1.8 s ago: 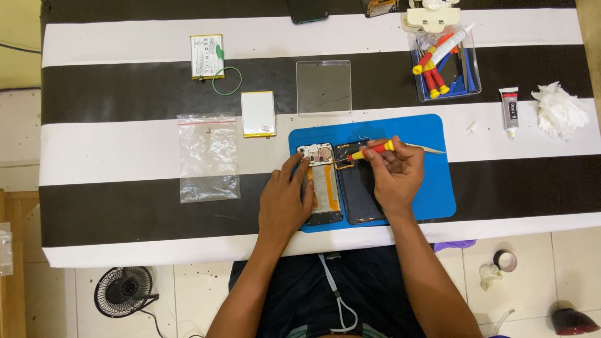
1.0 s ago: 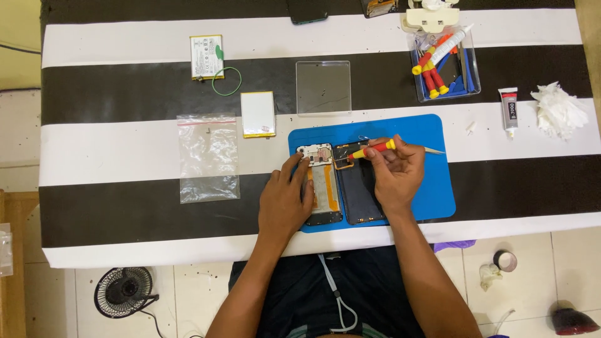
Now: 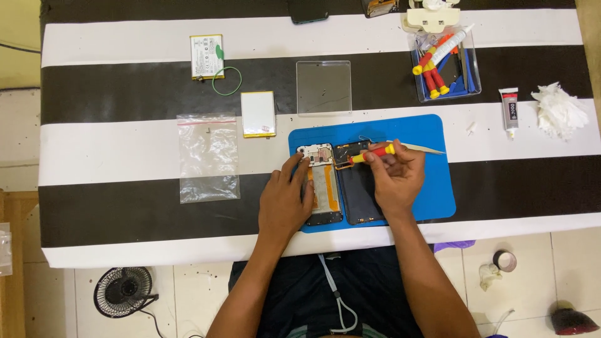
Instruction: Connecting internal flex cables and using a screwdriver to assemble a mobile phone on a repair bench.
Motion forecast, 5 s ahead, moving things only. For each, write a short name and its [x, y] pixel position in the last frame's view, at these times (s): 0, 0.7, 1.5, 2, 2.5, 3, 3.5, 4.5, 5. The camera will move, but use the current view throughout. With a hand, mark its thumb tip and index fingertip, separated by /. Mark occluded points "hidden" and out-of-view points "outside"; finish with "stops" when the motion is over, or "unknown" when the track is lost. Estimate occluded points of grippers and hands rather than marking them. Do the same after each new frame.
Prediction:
right hand: [372, 154]/[395, 141] [372, 156]/[396, 144] [372, 151]/[396, 142] [371, 151]/[394, 141] [373, 152]/[396, 142] [374, 148]/[398, 138] [375, 146]/[396, 137] stops

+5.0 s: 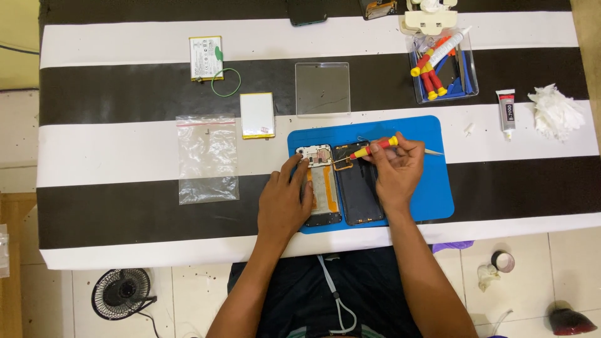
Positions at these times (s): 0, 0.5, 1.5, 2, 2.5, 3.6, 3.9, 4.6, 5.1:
red and yellow screwdriver: [370, 149] [369, 149] [346, 157] [349, 153] [343, 155] [346, 147] stops
right hand: [377, 144]/[396, 137] [375, 144]/[396, 136] [343, 157]/[345, 144] [340, 155]/[351, 143] [333, 158]/[345, 150] [341, 152]/[351, 141] [339, 152]/[341, 143] stops

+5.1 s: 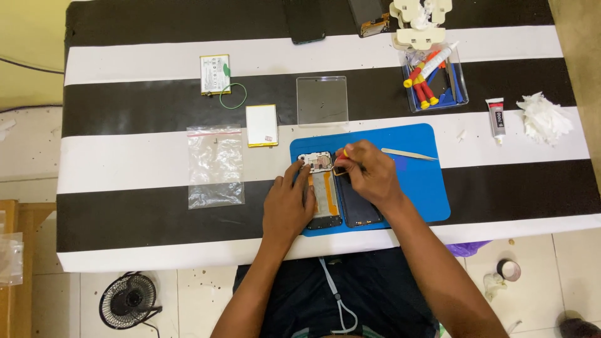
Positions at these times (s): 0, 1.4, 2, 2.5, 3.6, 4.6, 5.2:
red and yellow screwdriver: [343, 156] [344, 156] [348, 156] [349, 155] [372, 160] [379, 160] [380, 117]
left hand: [310, 187]/[309, 166] [311, 188]/[309, 168] [311, 188]/[299, 168] [309, 187]/[301, 168] [309, 183]/[295, 163] stops
right hand: [337, 160]/[343, 148] [339, 158]/[345, 147] [346, 156]/[349, 150] [347, 154]/[355, 150] [381, 154]/[399, 147] [389, 151]/[405, 145] [386, 112]/[404, 106]

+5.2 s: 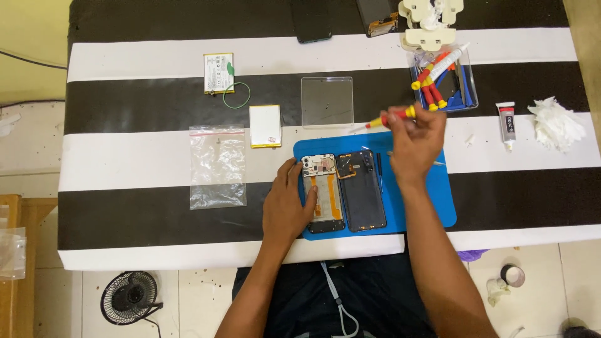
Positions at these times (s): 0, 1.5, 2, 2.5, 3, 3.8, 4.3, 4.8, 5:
red and yellow screwdriver: [386, 119] [354, 99] [360, 101] [364, 137] [352, 152] [345, 150] [344, 152] [331, 152] [318, 149]
right hand: [392, 114]/[411, 109] [358, 98]/[372, 93] [365, 98]/[382, 94] [372, 134]/[396, 131] [362, 150]/[380, 146] [354, 148]/[371, 141] [352, 149]/[370, 142] [333, 153]/[343, 143] [315, 151]/[315, 138]

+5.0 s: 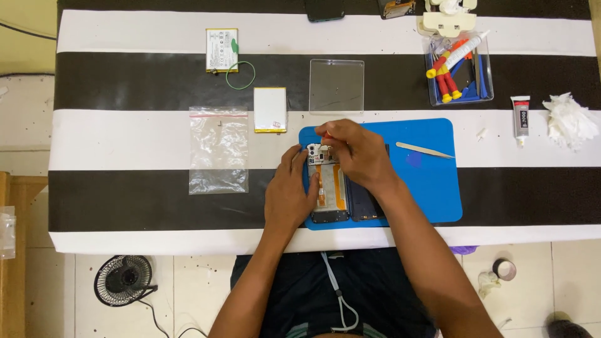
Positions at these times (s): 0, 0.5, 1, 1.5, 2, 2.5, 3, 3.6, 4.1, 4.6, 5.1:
red and yellow screwdriver: [327, 137] [323, 134] [322, 132] [324, 131] [330, 130] [334, 129] [320, 134] [331, 132] [374, 86] [362, 87] [369, 91]
right hand: [323, 139]/[325, 126] [318, 139]/[321, 122] [320, 135]/[318, 119] [320, 129]/[325, 121] [325, 131]/[330, 124] [329, 127]/[338, 123] [316, 135]/[319, 139] [328, 134]/[333, 131] [384, 80]/[401, 76] [368, 86]/[383, 80] [376, 88]/[394, 84]

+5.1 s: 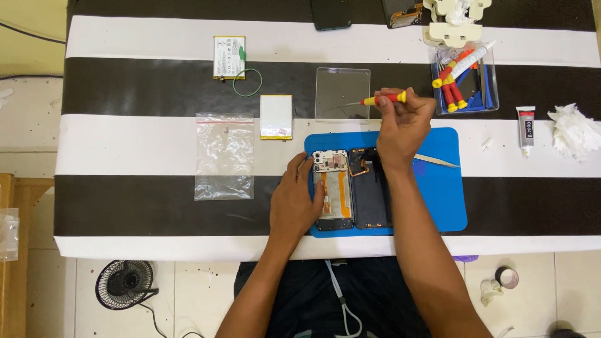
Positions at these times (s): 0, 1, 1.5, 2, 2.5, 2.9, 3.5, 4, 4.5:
red and yellow screwdriver: [376, 100] [352, 144] [352, 143] stops
right hand: [383, 97]/[401, 94] [360, 141]/[381, 135] [361, 139]/[380, 133] [364, 137]/[382, 129] [365, 137]/[384, 129] stops

